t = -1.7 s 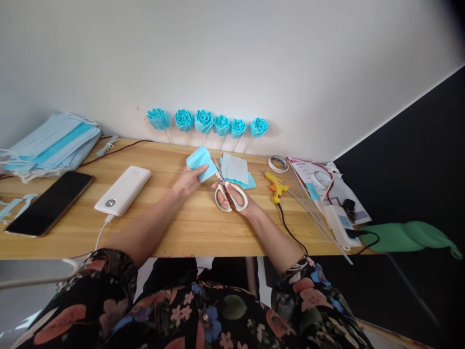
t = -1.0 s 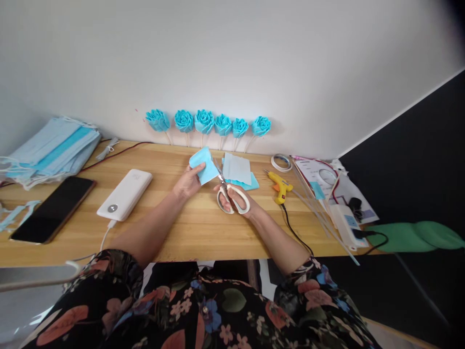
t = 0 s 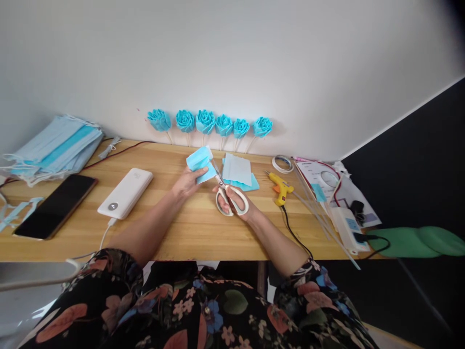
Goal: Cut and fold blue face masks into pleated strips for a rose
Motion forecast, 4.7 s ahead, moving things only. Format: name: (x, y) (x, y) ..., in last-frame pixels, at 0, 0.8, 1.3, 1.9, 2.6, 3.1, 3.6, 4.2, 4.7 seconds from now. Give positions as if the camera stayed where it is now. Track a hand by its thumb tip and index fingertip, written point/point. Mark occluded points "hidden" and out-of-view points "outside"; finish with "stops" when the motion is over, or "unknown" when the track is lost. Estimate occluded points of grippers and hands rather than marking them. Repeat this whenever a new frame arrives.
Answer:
left hand: (210, 168)/(206, 155) (213, 169)/(208, 159) (212, 168)/(206, 163) (209, 167)/(203, 154) (204, 165)/(199, 154) (200, 159)/(195, 150) (200, 160)/(198, 153) (199, 161)/(199, 149) (207, 166)/(204, 157)
right hand: (226, 187)/(214, 190) (224, 189)/(213, 191) (222, 190)/(211, 193) (228, 185)/(207, 190) (236, 184)/(211, 193) (239, 186)/(215, 192) (231, 188)/(213, 195) stops

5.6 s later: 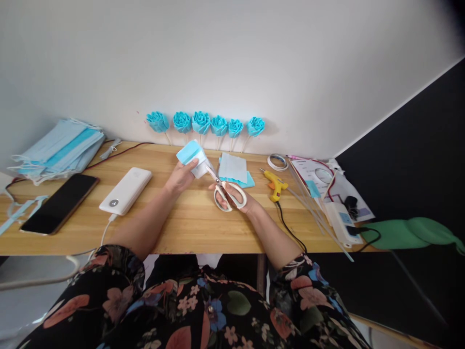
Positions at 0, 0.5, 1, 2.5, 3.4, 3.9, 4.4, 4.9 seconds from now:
blue face mask piece: (190, 154) (190, 154) (189, 154) (194, 160) (196, 161) (195, 161) (195, 162) (198, 163)
left hand: (200, 159)/(198, 150) (200, 159)/(198, 148) (198, 158)/(196, 151) (204, 164)/(200, 154) (205, 166)/(202, 155) (204, 165)/(201, 155) (204, 165)/(201, 152) (208, 168)/(206, 159)

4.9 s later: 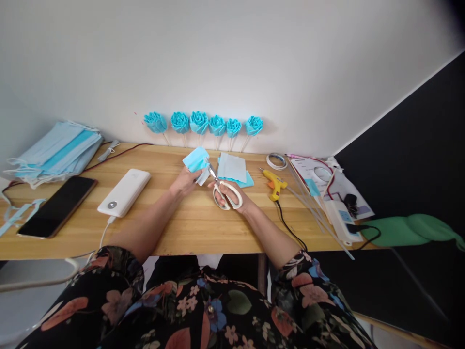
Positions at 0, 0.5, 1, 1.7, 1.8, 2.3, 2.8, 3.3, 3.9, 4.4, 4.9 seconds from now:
white-handled scissors: (222, 186) (221, 188) (222, 184) (232, 179) (231, 179) (232, 208) stops
blue face mask piece: (197, 163) (196, 163) (203, 166) (190, 161) (185, 159) (192, 163) (211, 171) (247, 161) (221, 196) stops
white mask layer: hidden hidden hidden hidden hidden (198, 179) (196, 169) (202, 172) (208, 189) (209, 171) (208, 176)
left hand: (207, 169)/(204, 159) (207, 167)/(202, 153) (214, 175)/(212, 169) (198, 159)/(194, 153) (189, 155)/(188, 151) (200, 162)/(196, 156) (212, 168)/(214, 165) (201, 157)/(205, 161) (216, 174)/(218, 177) (200, 159)/(195, 162) (201, 160)/(197, 161)
right hand: (218, 184)/(209, 187) (218, 183)/(209, 187) (223, 180)/(211, 184) (230, 172)/(218, 174) (224, 178)/(217, 176) (236, 206)/(228, 196) (214, 167)/(217, 170) (248, 156)/(249, 159) (224, 169)/(225, 171) (228, 167)/(228, 165) (225, 167)/(233, 180)

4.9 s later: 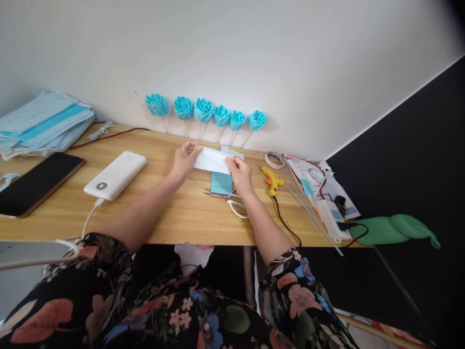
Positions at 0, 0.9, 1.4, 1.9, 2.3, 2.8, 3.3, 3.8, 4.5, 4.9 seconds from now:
blue face mask piece: (222, 182) (222, 182) (226, 182) (242, 170) (224, 171) (223, 167) (221, 167) (218, 170) (217, 171) (216, 174)
white mask layer: (214, 160) (187, 169) stops
left hand: (203, 148)/(198, 149) (181, 149)/(180, 143) unknown
right hand: (227, 157)/(234, 171) (234, 158)/(232, 165) (223, 167)/(225, 161) (238, 150)/(236, 151) (220, 166)/(219, 166) (225, 160)/(222, 160) (223, 161)/(221, 153) (221, 161)/(219, 153) (221, 162)/(222, 166) (218, 164)/(220, 168)

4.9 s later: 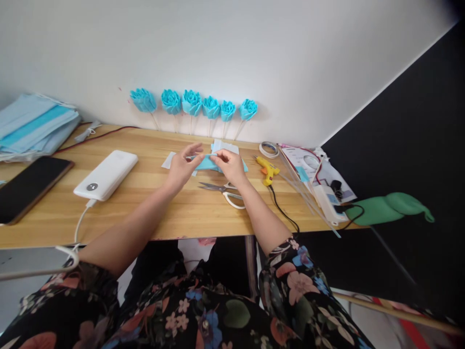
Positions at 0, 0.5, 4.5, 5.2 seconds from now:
blue face mask piece: (205, 163) (205, 164) (208, 151) (214, 151)
left hand: (204, 156)/(203, 147) (204, 160)/(202, 162) (205, 148)/(204, 150) (210, 149)/(208, 149)

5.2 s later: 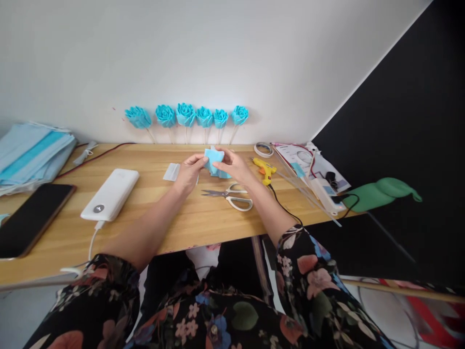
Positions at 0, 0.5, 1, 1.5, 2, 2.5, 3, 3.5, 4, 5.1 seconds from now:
right hand: (212, 162)/(213, 147) (215, 162)/(214, 154) (217, 160)/(217, 155) (217, 161)/(216, 158) (218, 159)/(217, 156) (218, 159)/(217, 156) (216, 161)/(215, 153) (220, 157)/(218, 155) (220, 157)/(224, 166) (218, 159)/(223, 168)

